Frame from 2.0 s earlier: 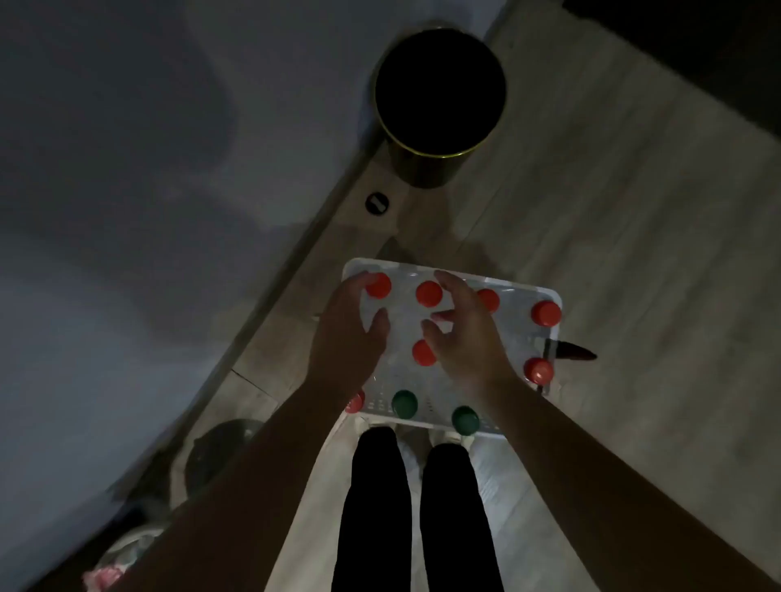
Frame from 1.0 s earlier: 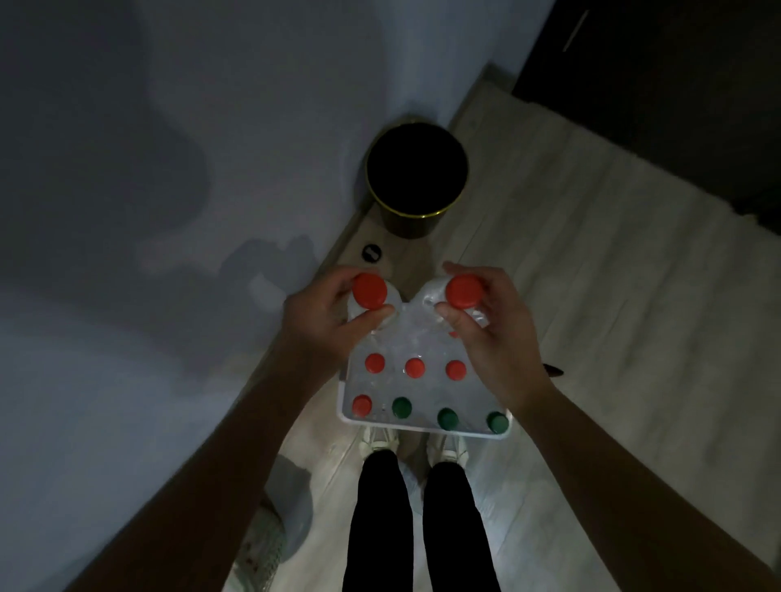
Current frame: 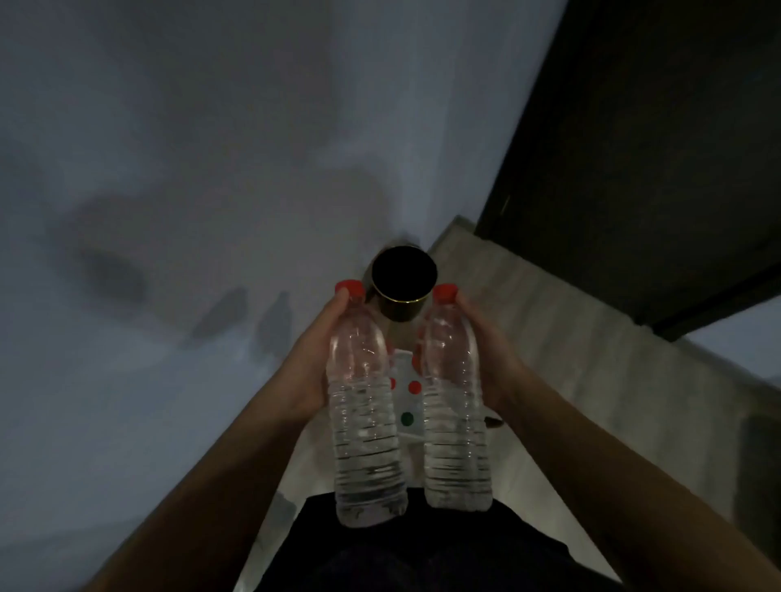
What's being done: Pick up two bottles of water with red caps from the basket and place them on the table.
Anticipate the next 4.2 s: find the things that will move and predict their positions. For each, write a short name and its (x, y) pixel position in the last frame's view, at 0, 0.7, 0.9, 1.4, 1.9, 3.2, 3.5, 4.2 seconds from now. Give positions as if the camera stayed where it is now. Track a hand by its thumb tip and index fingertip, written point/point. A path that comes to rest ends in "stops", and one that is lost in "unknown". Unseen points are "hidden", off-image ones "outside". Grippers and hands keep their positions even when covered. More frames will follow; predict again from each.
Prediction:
red-capped clear water bottle: (362, 405) outside outside outside hidden hidden hidden hidden
red-capped clear water bottle: (453, 400) (499, 481) (456, 517) outside outside hidden hidden hidden
left hand: (353, 292)/(381, 320) (359, 517)/(384, 506) outside outside unknown
right hand: (452, 293)/(428, 323) (427, 399)/(436, 457) (376, 441)/(380, 505) outside unknown

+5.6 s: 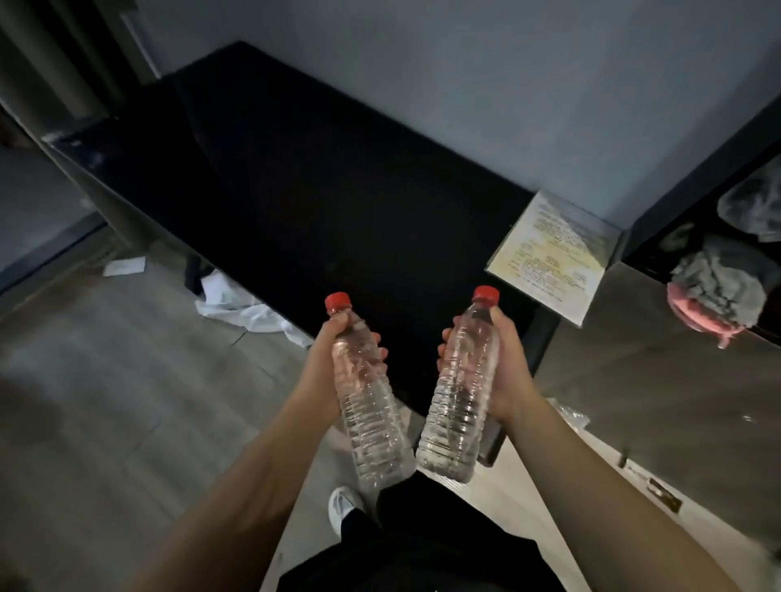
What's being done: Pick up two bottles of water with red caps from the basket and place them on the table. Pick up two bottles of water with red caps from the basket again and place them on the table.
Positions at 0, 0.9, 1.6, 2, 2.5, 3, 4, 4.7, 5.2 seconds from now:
red-capped clear water bottle: (365, 393) (411, 215) (432, 208) (427, 217) (427, 217) (427, 217) hidden hidden hidden
red-capped clear water bottle: (463, 386) (464, 236) (468, 228) (470, 235) (470, 235) (470, 235) hidden hidden hidden
left hand: (357, 317)/(370, 329) (431, 197)/(427, 175) (440, 212)/(447, 174) (411, 253)/(403, 215) (476, 362)/(487, 332) outside/(691, 562) outside outside outside
right hand: (487, 306)/(452, 324) (461, 203)/(473, 194) (458, 204)/(479, 198) (447, 266)/(502, 263) (531, 465)/(584, 467) outside outside outside outside

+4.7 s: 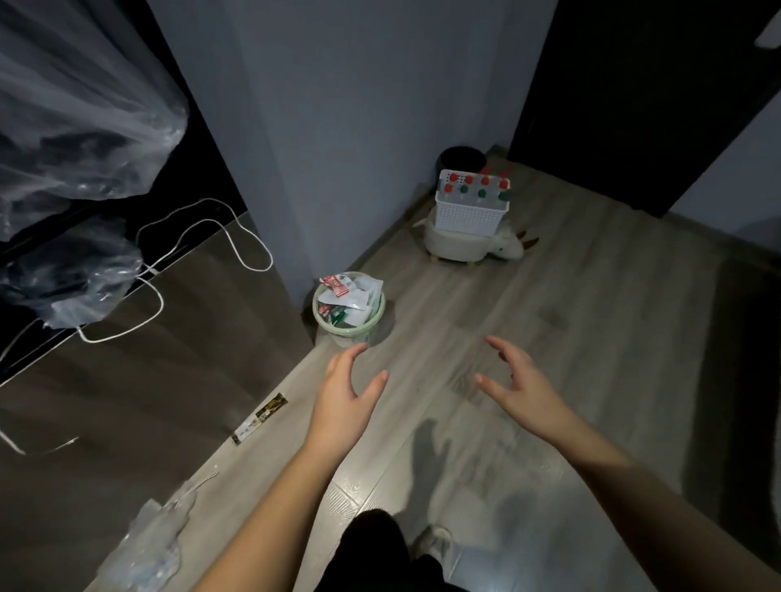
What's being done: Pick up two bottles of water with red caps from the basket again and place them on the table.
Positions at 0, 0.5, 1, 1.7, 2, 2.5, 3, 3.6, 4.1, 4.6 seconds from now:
red-capped clear water bottle: (484, 177) (484, 177) (484, 177) (484, 177) (484, 177) (484, 177) (484, 177) (487, 155) (502, 60) (519, 84)
red-capped clear water bottle: (502, 180) (502, 180) (502, 180) (502, 180) (502, 180) (502, 180) (501, 182) (505, 160) (539, 63) (554, 71)
left hand: (383, 369)/(368, 340) (427, 274)/(416, 256) (440, 191)/(435, 180) (480, 142)/(473, 137) (487, 135)/(482, 131) (493, 148)/(489, 146) (487, 176)/(486, 170) (490, 152)/(489, 149) (498, 32)/(501, 41) (501, 45)/(508, 59)
right hand: (473, 375)/(483, 335) (499, 286)/(509, 263) (501, 201)/(515, 191) (535, 148)/(541, 144) (531, 133)/(533, 129) (510, 153)/(515, 151) (501, 181)/(504, 177) (503, 159)/(505, 154) (549, 36)/(539, 46) (537, 40)/(530, 50)

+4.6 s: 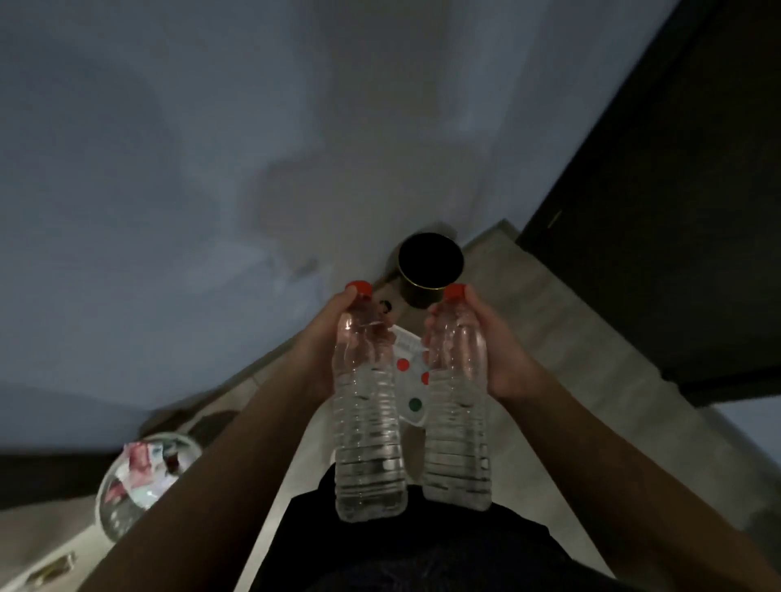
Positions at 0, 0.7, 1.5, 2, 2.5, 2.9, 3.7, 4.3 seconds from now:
red-capped clear water bottle: (366, 403) (279, 571) outside outside hidden hidden hidden hidden
red-capped clear water bottle: (456, 399) (377, 473) outside outside outside outside hidden hidden
left hand: (362, 289)/(381, 312) (207, 447)/(237, 462) outside outside unknown
right hand: (460, 285)/(430, 313) (304, 371)/(305, 416) outside outside outside unknown

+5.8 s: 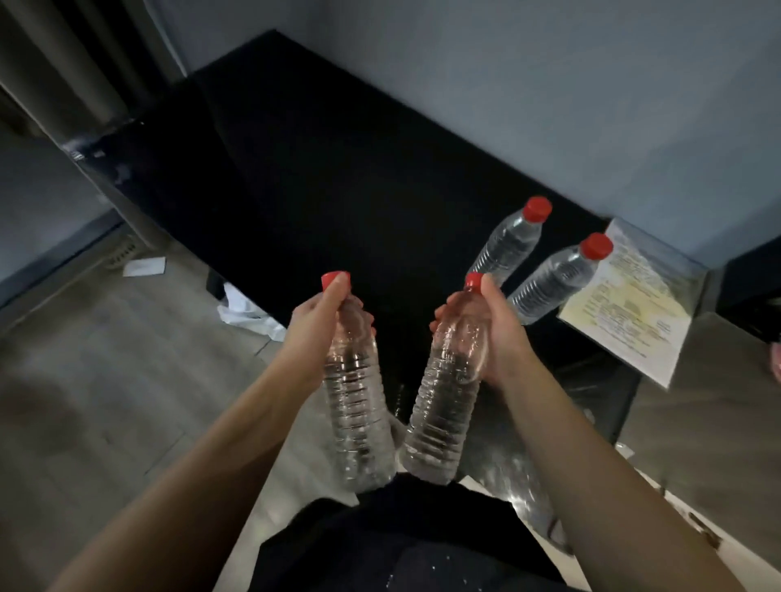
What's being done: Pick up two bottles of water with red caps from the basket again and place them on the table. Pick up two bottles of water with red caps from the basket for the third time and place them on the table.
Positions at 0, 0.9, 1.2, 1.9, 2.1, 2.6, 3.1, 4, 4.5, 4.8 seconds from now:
red-capped clear water bottle: (354, 385) (427, 221) (430, 221) (419, 221) (419, 221) (419, 221) hidden hidden hidden hidden
red-capped clear water bottle: (450, 381) (460, 231) (464, 233) (468, 236) (468, 236) (468, 236) hidden hidden hidden hidden
left hand: (348, 278)/(362, 307) (440, 183)/(444, 163) (441, 184)/(446, 162) (399, 288)/(404, 259) (421, 352)/(434, 327) outside outside outside outside outside
right hand: (482, 276)/(449, 307) (467, 184)/(477, 179) (473, 187)/(484, 183) (459, 323)/(483, 324) (477, 422)/(498, 421) outside outside outside outside outside

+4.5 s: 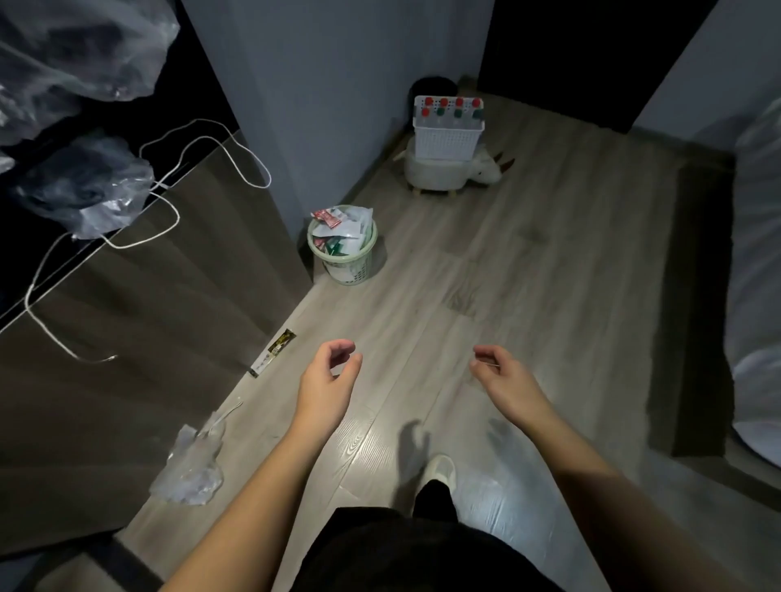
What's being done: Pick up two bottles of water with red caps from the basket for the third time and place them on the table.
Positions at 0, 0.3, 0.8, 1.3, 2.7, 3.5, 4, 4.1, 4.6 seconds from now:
red-capped clear water bottle: (458, 111) (458, 111) (458, 111) (458, 111) (458, 111) (461, 110) (465, 80) (466, 61) outside
red-capped clear water bottle: (475, 112) (475, 112) (475, 112) (475, 112) (475, 112) (475, 113) (481, 80) (483, 60) outside
left hand: (357, 353)/(355, 344) (388, 297)/(386, 290) (391, 201)/(390, 199) (406, 118)/(407, 119) (465, 56)/(464, 59) (464, 103)/(461, 101) (468, 73)/(464, 68) (470, 55)/(466, 50) outside
right hand: (471, 359)/(471, 348) (490, 303)/(488, 295) (476, 204)/(477, 203) (484, 136)/(487, 140) (492, 60)/(494, 66) (472, 110)/(473, 105) (477, 78)/(478, 72) (481, 58)/(481, 52) outside

